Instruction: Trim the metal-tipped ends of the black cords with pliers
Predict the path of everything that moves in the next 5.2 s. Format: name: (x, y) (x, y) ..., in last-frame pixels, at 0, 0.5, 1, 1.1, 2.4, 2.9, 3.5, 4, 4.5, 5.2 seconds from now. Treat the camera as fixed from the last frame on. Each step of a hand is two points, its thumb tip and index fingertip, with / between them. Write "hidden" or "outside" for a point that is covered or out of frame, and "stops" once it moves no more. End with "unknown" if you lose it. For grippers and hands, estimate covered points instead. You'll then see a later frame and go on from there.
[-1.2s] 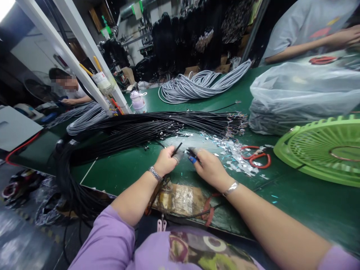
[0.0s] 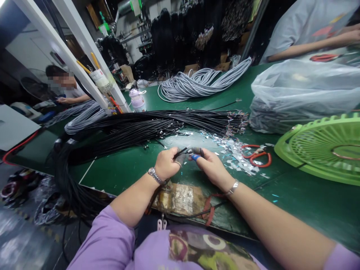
small cutting pliers: (201, 154) (201, 155) (203, 157) (202, 157) (202, 155) (205, 155) (205, 160) (201, 155) (200, 157) (206, 156)
left hand: (184, 157)/(179, 161) (184, 159)/(180, 161) (185, 159)/(182, 162) (186, 157)/(182, 161) (191, 157)/(183, 153) (186, 159)/(182, 158) (189, 159)/(183, 159) (190, 155)/(182, 158) (192, 163)/(183, 163) (187, 160)/(181, 163)
right hand: (191, 156)/(189, 156) (188, 155)/(190, 156) (189, 157)/(192, 156) (188, 157)/(192, 156) (191, 155)/(187, 149) (192, 155)/(189, 151) (194, 156)/(188, 153) (189, 156)/(187, 156) (189, 161)/(192, 161) (193, 159)/(190, 150)

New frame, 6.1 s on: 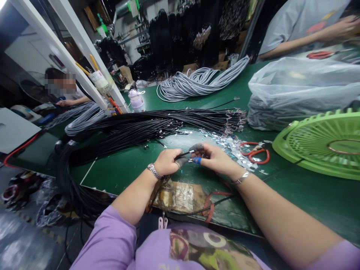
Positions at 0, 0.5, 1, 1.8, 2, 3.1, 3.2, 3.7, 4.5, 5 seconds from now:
black cord with stripped ends: (182, 155) (182, 156) (183, 160) (178, 152) (178, 152) (172, 145) (171, 144) (175, 145) stops
small cutting pliers: (205, 154) (205, 155) (200, 156) (200, 157) (200, 157) (196, 152) (195, 152) (192, 150) stops
left hand: (187, 160)/(181, 162) (187, 161)/(182, 162) (189, 167)/(181, 167) (189, 157)/(181, 159) (189, 156)/(181, 158) (183, 143)/(178, 149) (182, 143)/(176, 148) (186, 147)/(178, 151) (182, 148)/(177, 150) (188, 145)/(181, 151)
right hand: (193, 159)/(190, 152) (192, 158)/(191, 154) (191, 161)/(191, 159) (186, 160)/(183, 156) (187, 157)/(185, 156) (190, 155)/(188, 148) (193, 155)/(188, 146) (192, 153)/(186, 147) stops

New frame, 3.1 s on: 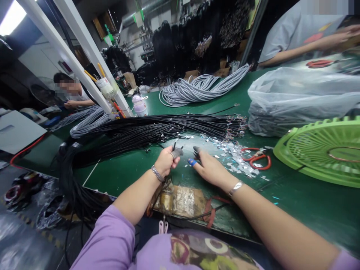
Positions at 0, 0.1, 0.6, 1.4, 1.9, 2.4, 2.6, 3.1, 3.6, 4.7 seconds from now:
black cord with stripped ends: (173, 149) (173, 148) (176, 149) (174, 149) (177, 149) (174, 148) (174, 150) (181, 157) (174, 149) (180, 151)
small cutting pliers: (197, 157) (197, 156) (193, 155) (194, 154) (193, 155) (197, 153) (196, 154) (201, 155) (199, 157) (205, 152)
left hand: (185, 147)/(179, 153) (183, 147)/(178, 152) (187, 151)/(179, 155) (183, 152)/(179, 154) (189, 149)/(182, 155) (185, 150)/(178, 154) (187, 153)/(180, 154) (186, 161)/(182, 161) (185, 149)/(179, 154) (191, 153)/(185, 158)
right hand: (191, 160)/(190, 152) (194, 160)/(189, 150) (194, 158)/(187, 151) (192, 156)/(187, 152) (192, 158)/(186, 157) (192, 155)/(190, 155) (190, 155)/(188, 155) (189, 155)/(191, 159) (189, 158)/(191, 162) (191, 153)/(194, 146)

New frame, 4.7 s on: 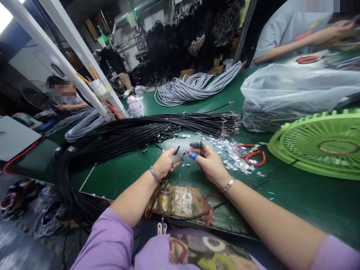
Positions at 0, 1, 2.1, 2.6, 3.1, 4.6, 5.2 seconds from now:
small cutting pliers: (201, 151) (202, 151) (197, 154) (200, 151) (197, 154) (198, 154) (190, 160)
left hand: (187, 153)/(181, 158) (189, 154)/(181, 157) (185, 153)/(180, 155) (188, 157)/(182, 157) (182, 150)/(177, 154) (187, 155)/(184, 161) (179, 153)/(175, 157)
right hand: (187, 152)/(191, 146) (187, 154)/(191, 147) (188, 157)/(189, 148) (188, 154)/(192, 146) (187, 155)/(188, 149) (186, 156)/(188, 157) (183, 157)/(185, 163)

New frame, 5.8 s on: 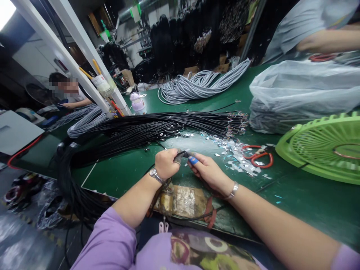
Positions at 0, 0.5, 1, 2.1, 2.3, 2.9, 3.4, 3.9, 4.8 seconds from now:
black cord with stripped ends: (180, 154) (178, 153) (171, 148) (176, 151) (177, 153) (183, 157) (172, 147) (175, 149) (175, 150)
small cutting pliers: (195, 163) (195, 162) (195, 163) (205, 154) (200, 156) (201, 153) (204, 150) (192, 154) (191, 154)
left hand: (178, 157)/(181, 156) (181, 154)/(179, 158) (188, 149)/(180, 156) (188, 157)/(181, 159) (189, 158)/(182, 160) (182, 161)/(181, 163) (184, 149)/(179, 154) (187, 150)/(180, 155) (188, 153)/(179, 155)
right hand: (186, 156)/(190, 164) (187, 156)/(191, 165) (187, 158)/(191, 167) (192, 156)/(193, 148) (191, 158)/(190, 148) (192, 158)/(194, 148) (194, 152)/(195, 151) (193, 157)/(187, 151) (194, 158)/(189, 155)

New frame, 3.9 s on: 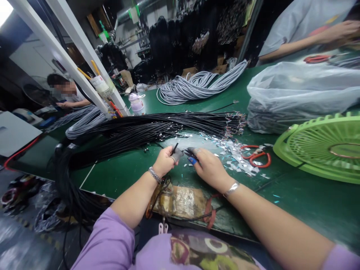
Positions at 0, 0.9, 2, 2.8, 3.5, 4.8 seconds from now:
black cord with stripped ends: (174, 149) (174, 151) (174, 149) (179, 155) (180, 155) (177, 152)
small cutting pliers: (191, 154) (190, 155) (190, 155) (200, 155) (201, 154) (204, 155)
left hand: (186, 151)/(179, 155) (187, 154)/(179, 156) (182, 152)/(178, 157) (191, 159)/(184, 161) (192, 159)/(186, 165) (189, 155)/(183, 160)
right hand: (192, 158)/(186, 152) (193, 158)/(188, 156) (195, 158)/(187, 154) (190, 154)/(194, 159) (190, 154)/(196, 161) (191, 154)/(190, 154)

